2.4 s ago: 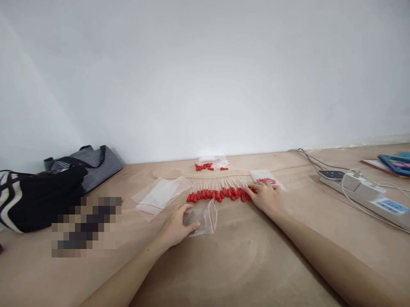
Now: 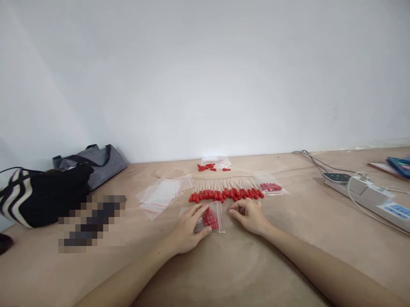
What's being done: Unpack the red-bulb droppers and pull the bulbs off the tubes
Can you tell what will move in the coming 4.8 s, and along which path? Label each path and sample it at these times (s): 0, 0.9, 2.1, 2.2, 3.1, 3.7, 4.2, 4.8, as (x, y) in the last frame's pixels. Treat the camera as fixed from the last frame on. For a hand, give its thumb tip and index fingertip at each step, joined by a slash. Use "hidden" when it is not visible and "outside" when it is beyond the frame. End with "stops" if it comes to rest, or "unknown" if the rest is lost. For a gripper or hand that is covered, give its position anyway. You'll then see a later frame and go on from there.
clear zip bag with red seal line: (205, 218) (203, 226) (199, 231) (199, 232) (208, 225) stops
bunch of red-bulb droppers: hidden hidden hidden hidden hidden hidden (214, 227) (220, 221)
left hand: (210, 228)/(210, 207) (219, 214)/(223, 216) (217, 214)/(218, 222) (216, 215)/(219, 219) (210, 243)/(211, 210) (208, 239)/(210, 212) (210, 240)/(211, 218) (211, 239)/(211, 222)
right hand: (229, 210)/(231, 213) (220, 227)/(224, 232) unknown

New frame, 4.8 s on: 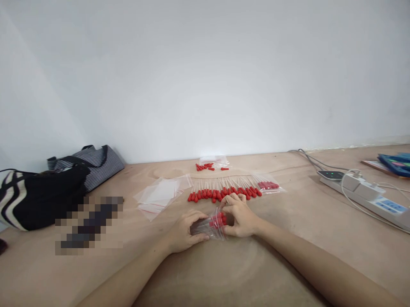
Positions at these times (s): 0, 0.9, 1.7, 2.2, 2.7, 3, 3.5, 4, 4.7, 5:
clear zip bag with red seal line: (207, 225) (204, 224) (203, 224) (209, 236) (215, 240) (215, 229) (217, 225) (221, 225) stops
bunch of red-bulb droppers: (219, 220) (238, 202) (240, 189) (243, 191) (243, 189) (243, 189) hidden hidden hidden hidden
small bunch of red-bulb droppers: hidden hidden hidden hidden hidden (212, 235) (210, 229) (207, 231) (160, 209) (192, 188)
left hand: (209, 238)/(210, 221) (204, 234)/(205, 220) (203, 234)/(204, 220) (201, 231)/(213, 232) (211, 221)/(217, 227) (199, 232)/(200, 233) (206, 237)/(204, 235) (205, 238)/(204, 235) (164, 217)/(162, 217) (192, 191)/(192, 191)
right hand: (223, 231)/(227, 223) (242, 206)/(239, 206) (236, 187)/(241, 189) (245, 192)/(241, 194) (228, 230)/(223, 225) (230, 227)/(235, 230) (229, 227)/(237, 230) (231, 224)/(240, 227) (233, 226)/(241, 226) (233, 235)/(240, 227)

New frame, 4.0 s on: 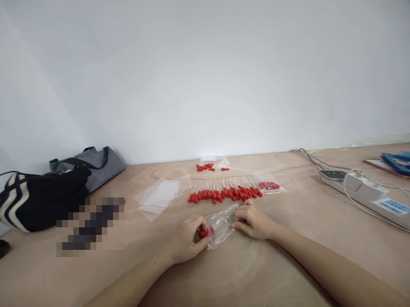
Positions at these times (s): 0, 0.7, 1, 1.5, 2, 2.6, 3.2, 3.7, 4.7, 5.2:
clear zip bag with red seal line: (221, 226) (220, 224) (220, 223) (220, 224) (221, 224) (220, 226) (184, 193) (168, 190) (164, 192) (164, 192)
clear zip bag with red seal line: (268, 183) (268, 183) (268, 183) (268, 183) (268, 183) (268, 183) (266, 183) (267, 183) (239, 198) (217, 243)
small bunch of red-bulb droppers: (208, 232) (160, 210) (192, 188) (194, 189) (192, 189) (192, 195) hidden hidden hidden hidden
left hand: (205, 239)/(205, 236) (165, 218)/(163, 218) (192, 192)/(193, 192) (200, 190)/(200, 192) (194, 187)/(194, 187) (209, 219)/(210, 220) (179, 199)/(179, 198) (170, 191)/(172, 186) (199, 211)/(203, 203) (211, 251)/(216, 218)
right hand: (232, 225)/(240, 228) (234, 227)/(242, 227) (234, 236)/(241, 228) (234, 236)/(241, 228) (234, 235)/(241, 228) (235, 247)/(238, 231) (254, 185)/(256, 189) (269, 183)/(278, 184) (252, 184)/(253, 192) (222, 215)/(224, 219)

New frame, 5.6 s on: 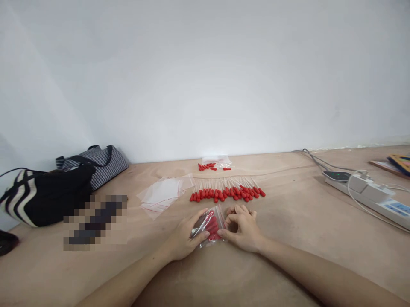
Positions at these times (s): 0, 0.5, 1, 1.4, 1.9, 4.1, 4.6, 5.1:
clear zip bag with red seal line: (208, 228) (205, 234) (207, 233) (208, 233) (205, 235) (204, 243) (217, 236) (215, 231)
left hand: (206, 233)/(208, 210) (218, 216)/(224, 217) (218, 217)/(219, 222) (216, 216)/(220, 222) (217, 217)/(219, 223) (218, 218)/(223, 223) (214, 252)/(219, 220) (213, 243)/(218, 217)
right hand: (220, 230)/(227, 230) (220, 230)/(228, 234) (218, 231)/(228, 235) (231, 224)/(223, 227) (227, 223)/(224, 226) (224, 224)/(224, 228) (229, 226)/(224, 229) (228, 221)/(221, 222)

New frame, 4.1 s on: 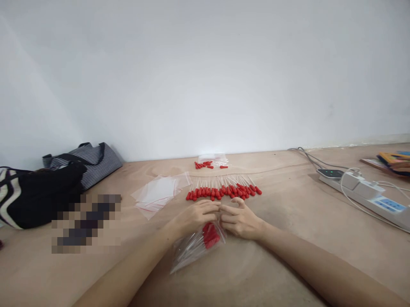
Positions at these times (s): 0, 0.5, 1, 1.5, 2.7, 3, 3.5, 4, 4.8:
clear zip bag with red seal line: (200, 243) (213, 236) (211, 230) (213, 230) (209, 230) stops
bunch of red-bulb droppers: hidden hidden hidden hidden (214, 233) (217, 233) (222, 229) (227, 227) (259, 234)
left hand: (214, 217)/(219, 221) (210, 251)/(215, 219) (209, 243)/(214, 215) (209, 241)/(216, 217) (205, 233)/(211, 219) (204, 233)/(210, 219) (204, 232)/(210, 220) (204, 233)/(209, 220) (200, 232)/(206, 219)
right hand: (220, 223)/(220, 226) (225, 225)/(221, 227) (224, 220)/(217, 221) (219, 233)/(221, 222) (219, 245)/(222, 230) (221, 244)/(221, 232) (215, 242)/(221, 230) (223, 240)/(229, 229) (249, 236)/(256, 232)

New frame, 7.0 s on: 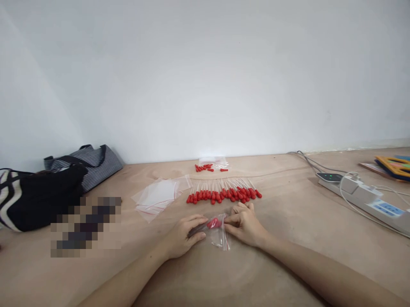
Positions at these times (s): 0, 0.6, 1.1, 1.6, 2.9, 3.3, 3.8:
clear zip bag with red seal line: (213, 231) (214, 247) (215, 254) (211, 230) (212, 221) stops
small bunch of red-bulb droppers: (213, 224) (214, 246) (220, 257) (211, 233) (195, 221) (155, 199) (186, 188)
left hand: (204, 234)/(210, 222) (203, 234)/(215, 241) (208, 242)/(202, 242) (194, 226)/(200, 226) (191, 219)/(192, 225) (156, 202)/(154, 202) (188, 192)/(188, 193)
right hand: (222, 226)/(222, 228) (233, 227)/(229, 228) (229, 234)/(231, 233) (231, 239)/(218, 223) (226, 224)/(224, 221) stops

